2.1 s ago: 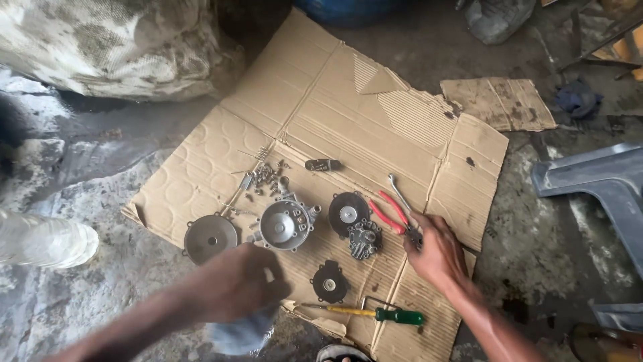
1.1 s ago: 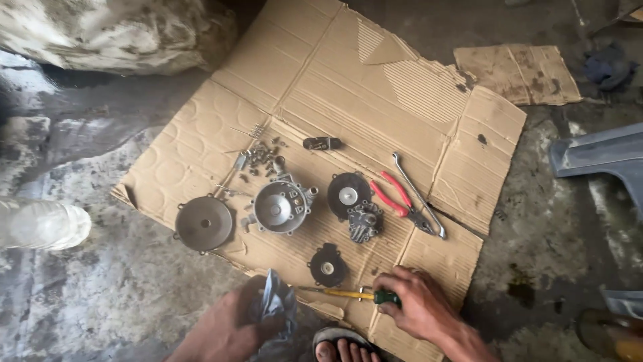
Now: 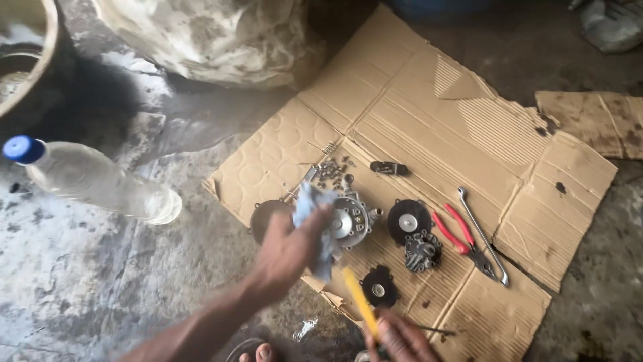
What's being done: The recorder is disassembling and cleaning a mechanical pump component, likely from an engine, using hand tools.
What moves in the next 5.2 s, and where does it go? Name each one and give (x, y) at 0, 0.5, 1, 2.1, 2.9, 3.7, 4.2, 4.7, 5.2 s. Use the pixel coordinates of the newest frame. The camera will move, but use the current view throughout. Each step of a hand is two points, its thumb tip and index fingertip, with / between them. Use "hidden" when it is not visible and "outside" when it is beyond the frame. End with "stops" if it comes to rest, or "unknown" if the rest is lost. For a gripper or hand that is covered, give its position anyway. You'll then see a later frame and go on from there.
light blue rag: (315, 223) (281, 194) (380, 270) (386, 341) (341, 311) (287, 314) stops
green and yellow screwdriver: (368, 317) (366, 340) (414, 245) (444, 256) (490, 329) (459, 310) stops
round silver pump housing: (348, 221) (348, 221) (348, 221) (348, 221) (348, 221) (356, 221) (380, 244) (373, 238) (372, 247)
small flat metal lever: (312, 172) (312, 172) (312, 172) (312, 172) (312, 172) (312, 172) (312, 172) (312, 172) (327, 201)
left hand: (315, 208)/(315, 227) (299, 180)/(313, 201) (405, 292)/(392, 298) (405, 345)/(413, 353) (333, 322)/(337, 296) (327, 279)/(312, 252) (368, 278)/(339, 274) (337, 256)/(313, 242) (335, 256)/(326, 246)
right hand: (387, 323)/(373, 333) (385, 327)/(375, 342) (395, 270)/(389, 271) (420, 259)/(410, 259) (475, 325)/(482, 322) (388, 230)/(384, 208) (389, 211)/(367, 211) (369, 214)/(355, 202) (331, 200)/(336, 195)

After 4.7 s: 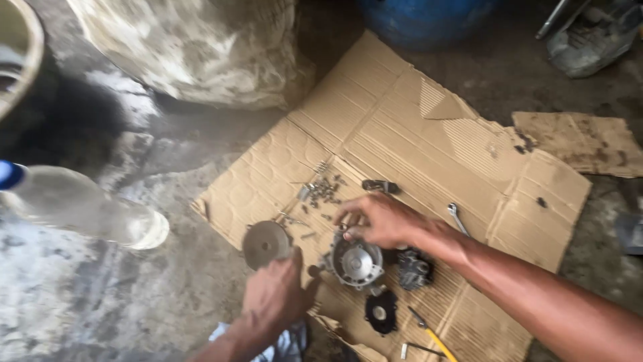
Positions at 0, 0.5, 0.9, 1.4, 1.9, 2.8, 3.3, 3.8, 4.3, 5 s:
small flat metal lever: (304, 192) (314, 223) (324, 253) (325, 277) (322, 276) hidden hidden hidden hidden hidden
small coil spring: (321, 168) (321, 168) (321, 168) (321, 168) hidden hidden (322, 195) hidden hidden hidden
left hand: (321, 282)/(296, 267) (319, 282)/(309, 271) (321, 267)/(324, 267) (321, 279)/(330, 291) (312, 278)/(329, 285) (309, 266)/(322, 267) (311, 267)/(324, 269) (317, 265)/(329, 266) (310, 272)/(322, 279) (306, 274)/(318, 277)
right hand: (352, 237)/(337, 224) (314, 223)/(319, 218) (337, 260)/(332, 253) (325, 209)/(326, 204) (304, 195)/(306, 194) (318, 195)/(317, 203) (327, 200)/(319, 191) (328, 200)/(326, 195) (312, 182)/(317, 174) (319, 185)/(321, 186)

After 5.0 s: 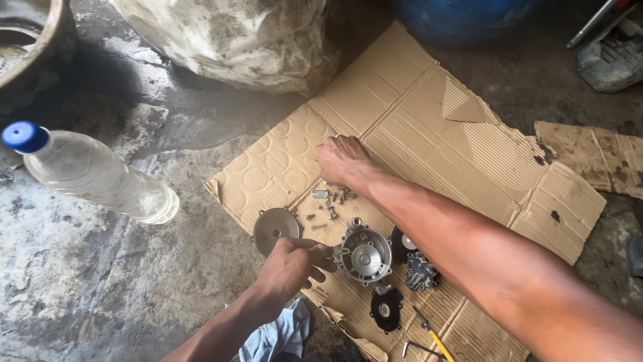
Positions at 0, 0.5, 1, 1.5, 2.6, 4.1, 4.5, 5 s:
small flat metal lever: hidden hidden hidden hidden (330, 254) hidden hidden (371, 285)
small coil spring: hidden (346, 136) hidden hidden (347, 159) stops
thin metal pivot pin: hidden (319, 165) hidden hidden hidden (377, 270) (377, 271) (371, 276)
left hand: (320, 250)/(331, 255) (321, 249)/(330, 258) (316, 254)/(326, 260) (317, 256)/(326, 259) (328, 251)/(335, 263) (358, 270)/(361, 281) (360, 270)/(361, 283) (364, 271)/(362, 284)
right hand: (333, 163)/(336, 164) (338, 168)/(339, 169) (333, 163)/(329, 167) (330, 166)/(321, 160) (362, 220)/(354, 212) (382, 266)/(384, 260) (381, 265)/(384, 261) (379, 275)/(378, 265)

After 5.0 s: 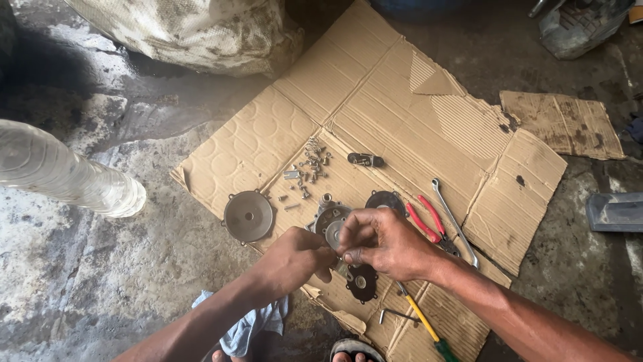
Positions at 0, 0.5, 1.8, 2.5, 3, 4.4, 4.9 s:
small flat metal lever: (340, 266) (342, 264) (338, 260) (339, 253) (332, 247) (333, 221) (333, 218)
left hand: (330, 254)/(332, 267) (327, 255)/(334, 265) (323, 248)/(330, 262) (320, 242)/(327, 252) (321, 248)/(331, 242) (306, 241)/(308, 250) (305, 247)/(306, 247)
right hand: (348, 257)/(346, 247) (349, 260)/(342, 252) (341, 255)/(336, 248) (351, 249)/(348, 256) (347, 256)/(342, 248) (344, 236)/(342, 233) (343, 230)/(342, 221)

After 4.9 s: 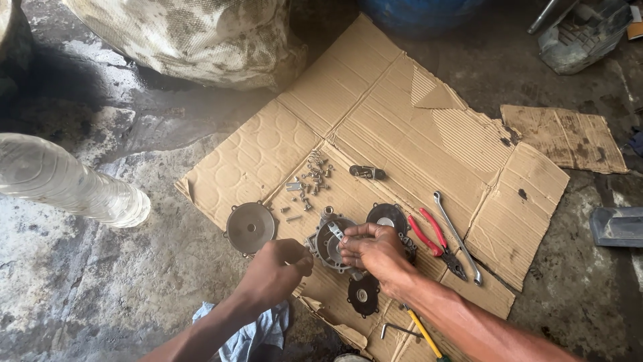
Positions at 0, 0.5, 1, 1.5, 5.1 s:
left hand: (308, 262)/(309, 261) (328, 280)/(317, 248) (331, 282)/(317, 236) (334, 280)/(316, 235) (305, 283)/(322, 242)

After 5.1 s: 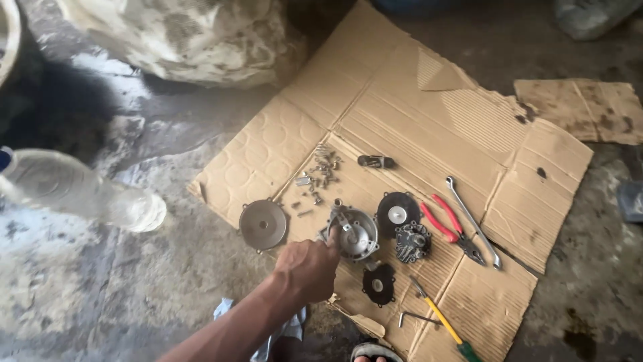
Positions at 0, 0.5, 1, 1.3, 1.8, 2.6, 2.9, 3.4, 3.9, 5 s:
small flat metal lever: (344, 222) (342, 220) (335, 215) (335, 210) stops
left hand: (313, 264)/(329, 225) (315, 261)/(328, 220) (305, 258)/(326, 218) (313, 261)/(324, 218) (307, 258)/(326, 220) (322, 259)/(328, 227) (319, 261)/(328, 227) (314, 255)/(314, 214) (302, 213)/(302, 216) (343, 259)/(335, 266)

